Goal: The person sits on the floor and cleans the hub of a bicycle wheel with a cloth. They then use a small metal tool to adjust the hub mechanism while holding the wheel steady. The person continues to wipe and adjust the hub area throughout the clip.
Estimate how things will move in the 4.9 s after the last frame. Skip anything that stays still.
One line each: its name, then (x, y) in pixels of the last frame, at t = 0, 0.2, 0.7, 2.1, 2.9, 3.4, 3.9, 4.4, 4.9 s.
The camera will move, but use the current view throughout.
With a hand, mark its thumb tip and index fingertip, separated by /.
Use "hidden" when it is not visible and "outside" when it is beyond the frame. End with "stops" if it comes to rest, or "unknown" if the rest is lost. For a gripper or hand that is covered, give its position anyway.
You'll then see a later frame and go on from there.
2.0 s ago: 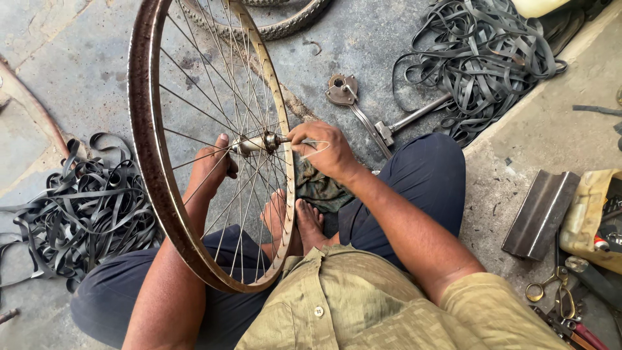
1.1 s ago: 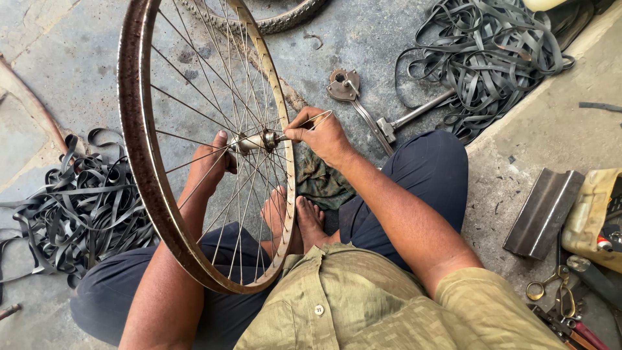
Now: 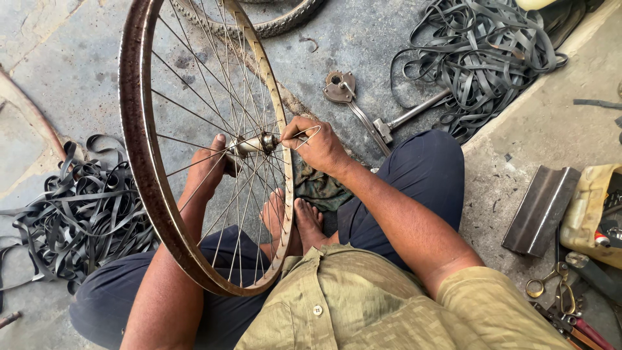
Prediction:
rusty spoked bicycle wheel: (210, 134) (209, 134) (211, 135) (216, 137) (241, 139) (241, 139) (236, 139) (228, 139) (234, 142)
dirty green cloth: (318, 185) (318, 185) (318, 185) (279, 158) (293, 162) (290, 161) (296, 156) (292, 116) (298, 158)
thin bent wire tool: (305, 134) (309, 127) (317, 108) (356, 95) stops
left hand: (220, 136)/(232, 163) (220, 134)/(230, 159) (223, 138)/(236, 149) (226, 136)/(238, 155) (239, 133)/(249, 156) (238, 135)/(246, 155) stops
right hand: (285, 143)/(289, 137) (285, 137)/(290, 133) (300, 123)/(303, 119) (291, 167)/(285, 146) (298, 147)/(299, 145) (298, 136)/(300, 141) (307, 131)/(320, 133) (295, 154)/(290, 141) (293, 135)/(293, 135)

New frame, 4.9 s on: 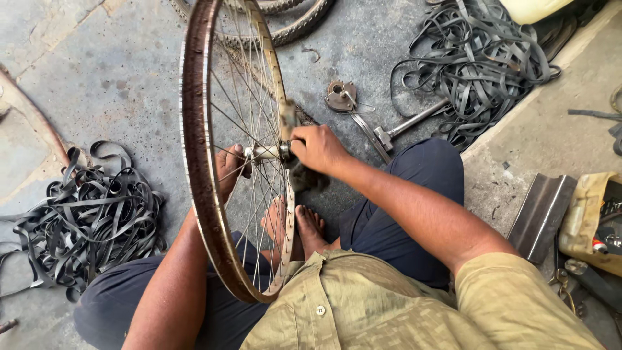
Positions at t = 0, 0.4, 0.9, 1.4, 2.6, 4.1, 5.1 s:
rusty spoked bicycle wheel: (237, 149) (242, 146) (236, 144) (238, 142) (251, 147) (261, 152) (270, 152)
dirty green cloth: (299, 165) (305, 177) (295, 183) (294, 180) (297, 176) (302, 170) (303, 165)
left hand: (238, 145)/(250, 162) (239, 145)/(248, 161) (233, 143)/(246, 172) (233, 142)/(247, 173) (245, 152)/(241, 158) (248, 153)/(250, 147) (247, 153)/(246, 152)
right hand: (295, 142)/(295, 142) (301, 143)/(300, 154) (294, 165)/(294, 152) (297, 173)/(298, 155) (303, 155)/(298, 134) (306, 145)/(310, 150) (306, 143)/(308, 148)

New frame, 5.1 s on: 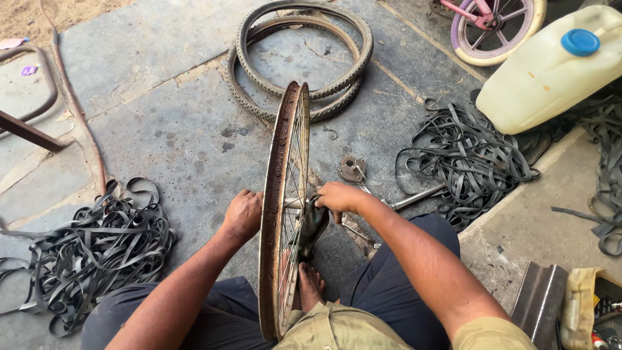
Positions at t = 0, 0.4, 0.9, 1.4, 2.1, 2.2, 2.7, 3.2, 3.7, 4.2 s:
rusty spoked bicycle wheel: (285, 208) (287, 209) (289, 210) (292, 210) (293, 210) (291, 209) (296, 208) (297, 208) (288, 208) (282, 155)
dirty green cloth: (313, 224) (310, 225) (314, 223) (312, 226) (324, 223) (328, 217) (316, 224) (320, 231) (361, 197) (396, 180)
left hand: (264, 206)/(263, 205) (267, 206)/(266, 207) (265, 204)/(265, 203) (267, 201)/(266, 203) (267, 207)/(268, 206) (266, 206)/(267, 205) (270, 205)/(271, 203) (273, 209)/(273, 202) (296, 186)/(308, 171) (254, 107)/(260, 100)
right hand: (319, 204)/(320, 209) (323, 208)/(321, 199) (321, 204)/(323, 210) (323, 211)/(323, 203) (338, 199)/(335, 204) (348, 184)/(348, 182) (326, 212)/(321, 195) (316, 198)/(314, 205) (401, 177)/(390, 170) (443, 179)/(436, 172)

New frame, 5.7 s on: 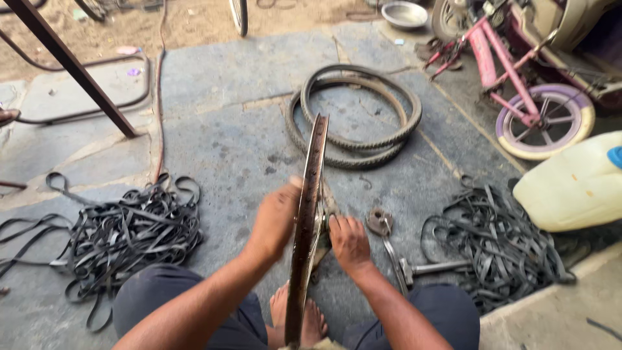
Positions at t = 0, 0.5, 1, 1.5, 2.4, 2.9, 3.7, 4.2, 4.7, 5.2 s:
rusty spoked bicycle wheel: (308, 228) (302, 234) (318, 236) (318, 237) (320, 234) (321, 238) (328, 240) (324, 237) (320, 238) (320, 241)
dirty green cloth: (326, 236) (320, 246) (335, 252) (345, 236) (336, 239) (332, 267) (347, 253) (347, 242) (336, 245) (340, 256)
left hand: (302, 186)/(310, 199) (286, 228)/(287, 229) (293, 228)/(292, 231) stops
right hand: (330, 232)/(331, 217) (331, 238)/(331, 221) (335, 228)/(338, 231) (361, 225)/(363, 229) (341, 246)/(342, 234) (346, 242)/(345, 237) (345, 237)/(346, 244) (359, 228)/(359, 226) (343, 250)/(343, 237) (336, 228)/(338, 231)

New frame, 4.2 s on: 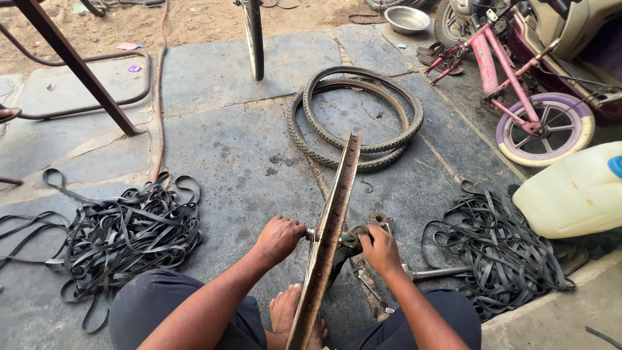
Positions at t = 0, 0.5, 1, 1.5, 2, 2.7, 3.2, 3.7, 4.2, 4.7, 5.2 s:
rusty spoked bicycle wheel: (326, 240) (321, 241) (321, 244) (296, 232) (309, 243) (332, 239) (324, 235) (324, 238) (323, 238) stops
dirty green cloth: (348, 245) (338, 248) (342, 259) (346, 252) (337, 232) (345, 254) (338, 245) (338, 247) (340, 243) (339, 266) (339, 244)
left hand: (300, 232)/(299, 233) (297, 232)/(296, 235) (297, 232)/(297, 234) (279, 238)/(279, 239) (289, 234)/(293, 229) (302, 231)/(303, 233) (301, 229)/(300, 232) stops
right hand: (361, 231)/(360, 229) (345, 254)/(345, 241) (338, 232)/(339, 234) (348, 242)/(350, 234) (338, 255)/(339, 235) (348, 246)/(352, 246) (342, 252)/(345, 235) (343, 257)/(346, 240) (344, 252)/(344, 240) (341, 239)/(341, 233) (341, 248)/(342, 239)

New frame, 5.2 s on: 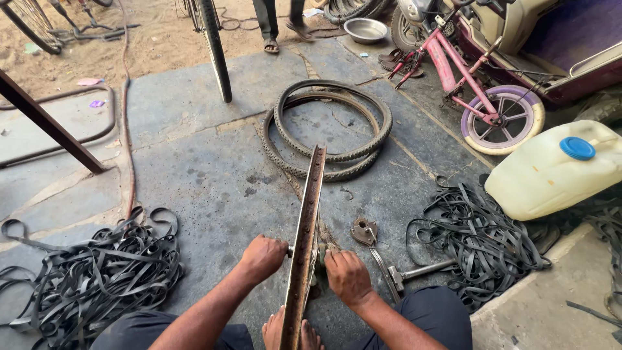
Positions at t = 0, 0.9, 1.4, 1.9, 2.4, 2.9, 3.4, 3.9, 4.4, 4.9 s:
rusty spoked bicycle wheel: (304, 253) (299, 258) (295, 255) (289, 252) (285, 250) (285, 248) (286, 247) (285, 249) (283, 249) (285, 255)
dirty green cloth: (324, 257) (322, 260) (324, 277) (326, 274) (332, 269) (329, 275) (331, 301) stops
left hand: (284, 250)/(282, 252) (277, 253)/(277, 256) (272, 258)/(272, 257) (266, 260)/(263, 263) (268, 265)/(271, 263) (267, 261)/(268, 259) (277, 252)/(279, 247) (281, 249)/(280, 233) (274, 252)/(273, 242) (279, 256)/(281, 245)
right hand: (327, 260)/(327, 251) (325, 261)/(326, 258) (324, 260)/(326, 257) (321, 258)/(324, 257) (339, 245)/(343, 244) (316, 249)/(317, 255) (321, 270)/(324, 255) (320, 265)/(327, 263) (321, 265)/(325, 261) (324, 256)/(328, 255)

